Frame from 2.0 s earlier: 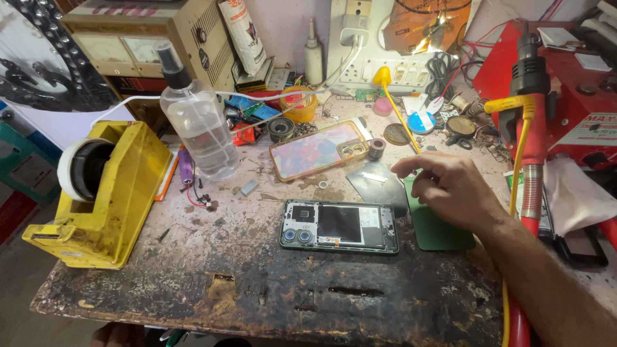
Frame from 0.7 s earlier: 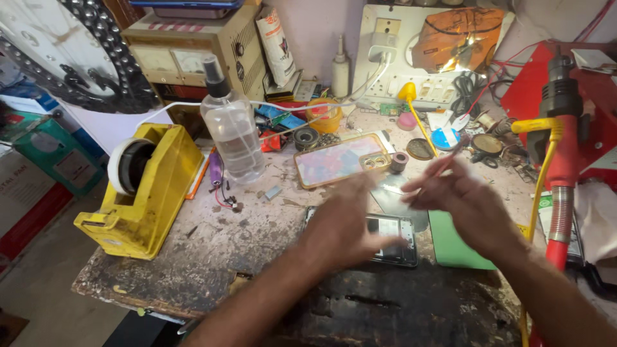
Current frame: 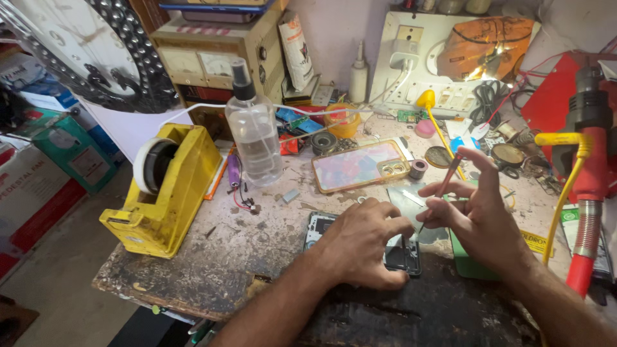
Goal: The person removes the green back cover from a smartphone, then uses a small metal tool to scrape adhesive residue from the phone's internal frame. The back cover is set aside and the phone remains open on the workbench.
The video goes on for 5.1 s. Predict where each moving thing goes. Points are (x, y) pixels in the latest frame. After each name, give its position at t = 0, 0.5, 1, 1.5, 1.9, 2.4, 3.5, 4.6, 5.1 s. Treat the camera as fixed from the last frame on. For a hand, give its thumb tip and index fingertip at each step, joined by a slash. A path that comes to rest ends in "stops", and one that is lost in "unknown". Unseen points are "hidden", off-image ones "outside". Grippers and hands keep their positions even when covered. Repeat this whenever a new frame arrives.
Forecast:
small precision screwdriver: (442, 189) (435, 193) (429, 194) (425, 198) (424, 203) (428, 200) (422, 206) (429, 209) (431, 207)
opened smartphone: (362, 245) (357, 246) (361, 245) (364, 241) (366, 241) (367, 244) (369, 247) (370, 254) (373, 252)
left hand: (402, 279)/(408, 233) (388, 282)/(381, 242) (391, 283)/(365, 247) (399, 278)/(370, 245) (401, 278)/(374, 245) (402, 280)/(374, 248) (407, 284)/(390, 252) (409, 239)/(411, 231) (412, 238)/(408, 233)
right hand: (434, 202)/(457, 154) (426, 208)/(454, 164) (420, 206)/(448, 164) (418, 202)/(448, 169) (424, 197)/(445, 176) (426, 192)/(432, 168) (420, 200)/(419, 171) (443, 204)/(433, 177) (453, 199)/(442, 172)

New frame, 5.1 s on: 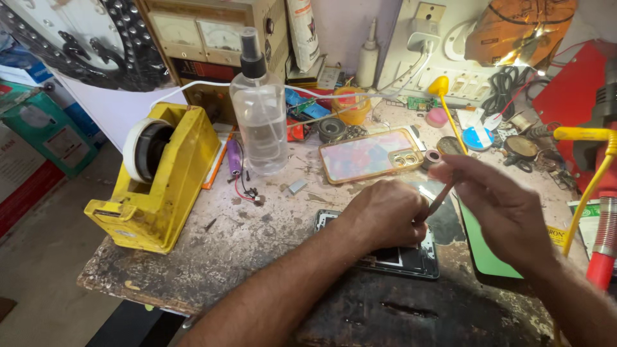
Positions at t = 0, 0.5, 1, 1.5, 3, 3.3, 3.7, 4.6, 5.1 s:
small precision screwdriver: (439, 200) (441, 201) (439, 204) (436, 195) (444, 182) (438, 193) (431, 198) (433, 201) (433, 204)
opened smartphone: (376, 245) (377, 244) (377, 244) (364, 249) (361, 249) (356, 247) (355, 247) (358, 250) (359, 250)
left hand: (416, 231)/(413, 226) (419, 228)/(414, 223) (420, 228)/(416, 221) (399, 225)/(405, 219) (401, 214)/(398, 208) (399, 226)/(396, 225) (399, 222)/(395, 215) (393, 239)/(403, 221) (393, 242)/(418, 227)
right hand: (462, 192)/(452, 164) (459, 193)/(448, 167) (459, 197)/(448, 174) (450, 186)/(453, 148) (454, 173)/(461, 140) (447, 181)/(453, 146) (437, 187)/(439, 152) (433, 192)/(439, 159) (434, 192)/(437, 161)

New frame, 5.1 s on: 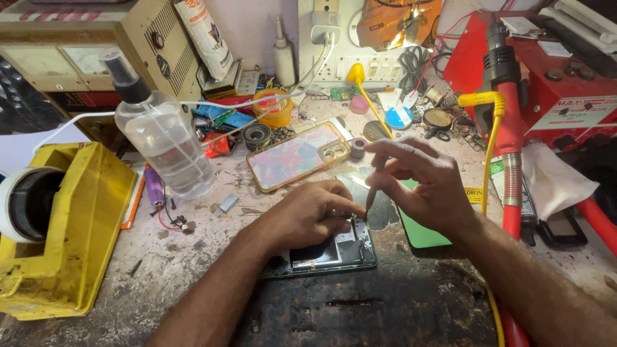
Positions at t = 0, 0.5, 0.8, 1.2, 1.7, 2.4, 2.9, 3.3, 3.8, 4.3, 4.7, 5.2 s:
small precision screwdriver: (373, 189) (370, 198) (370, 194) (370, 199) (372, 189) (373, 198) (369, 198) (381, 170) (380, 168) (374, 180) (366, 194) (370, 211)
left hand: (347, 232)/(367, 212) (345, 229)/(345, 188) (349, 218)/(350, 214) (351, 211)/(346, 206) (335, 194)/(325, 198) (360, 225)/(359, 218) (350, 224)/(355, 212) (355, 218)/(351, 221) (360, 214)/(350, 218) (335, 215)/(328, 207) (340, 253)/(349, 230) (344, 250)/(361, 230)
right hand: (372, 177)/(369, 147) (371, 192)/(363, 175) (373, 187)/(363, 168) (369, 192)/(363, 177) (370, 203)/(364, 179) (380, 196)/(371, 181) (374, 187)/(365, 169) (384, 160)/(381, 133) (382, 157)/(379, 127) (376, 167)/(371, 135) (367, 185)/(359, 155) (371, 203)/(367, 191)

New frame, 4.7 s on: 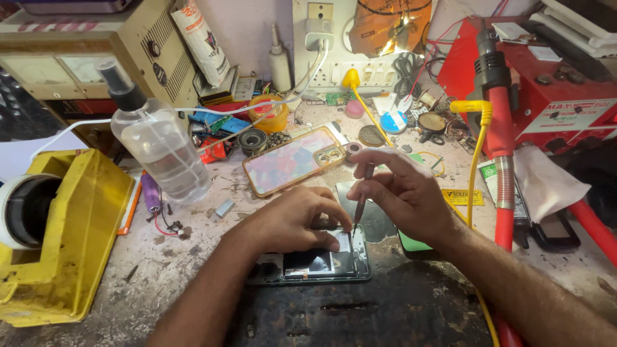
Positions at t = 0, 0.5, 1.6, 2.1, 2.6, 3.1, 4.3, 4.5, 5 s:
small precision screwdriver: (362, 198) (365, 215) (362, 213) (360, 214) (377, 188) (376, 188) (379, 195) (363, 203) (363, 207)
left hand: (337, 257)/(346, 233) (341, 254)/(358, 233) (342, 244)/(347, 229) (348, 240)/(343, 232) (349, 231)/(341, 228) (336, 212)/(335, 204) (350, 228)/(342, 226) (353, 228)/(350, 219) (341, 255)/(335, 228)
right hand: (363, 188)/(355, 159) (366, 206)/(362, 195) (367, 205)/(360, 201) (365, 201)/(357, 192) (378, 168)/(370, 145) (373, 166)/(363, 142) (378, 180)/(370, 135) (363, 197)/(349, 163) (361, 201)/(350, 173)

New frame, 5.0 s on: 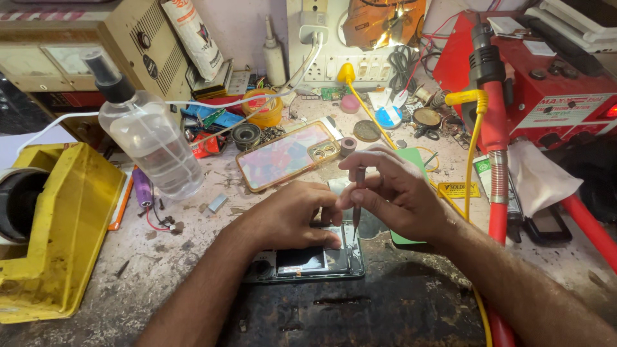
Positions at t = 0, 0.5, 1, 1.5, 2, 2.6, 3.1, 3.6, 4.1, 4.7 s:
small precision screwdriver: (358, 202) (360, 202) (359, 214) (364, 216) (362, 215) (364, 206) (365, 199) (358, 205) (358, 208) (360, 223)
left hand: (336, 250)/(329, 223) (338, 248)/(345, 227) (340, 247)/(355, 233) (341, 249)/(354, 233) (340, 250)/(352, 232) (358, 235)/(367, 194) (330, 226)/(333, 208) (327, 254)/(348, 237) stops
right hand: (356, 196)/(344, 169) (359, 196)/(349, 169) (354, 208)/(348, 183) (362, 208)/(359, 197) (366, 207)/(354, 197) (371, 195)/(351, 175) (368, 190)/(349, 156) (363, 193)/(347, 164) (362, 195)/(346, 169) (357, 221)/(349, 201)

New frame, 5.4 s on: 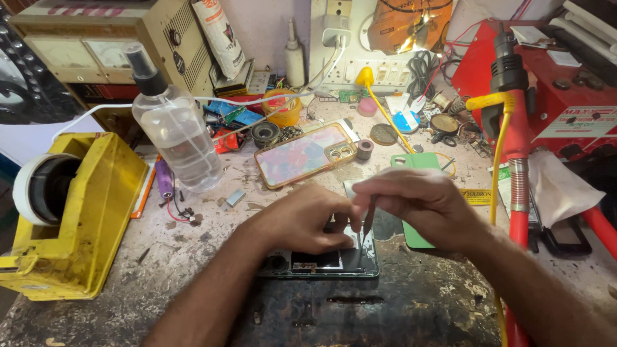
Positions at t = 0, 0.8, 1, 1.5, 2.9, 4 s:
left hand: (345, 247)/(352, 232) (356, 246)/(356, 238) (359, 248)/(358, 240) (366, 253)/(361, 240) (350, 209)/(345, 202) (355, 206)/(352, 200)
right hand: (379, 207)/(359, 193) (387, 213)/(369, 194) (389, 199)/(366, 186) (388, 212)/(368, 196) (375, 245)/(370, 239) (381, 249)/(390, 241)

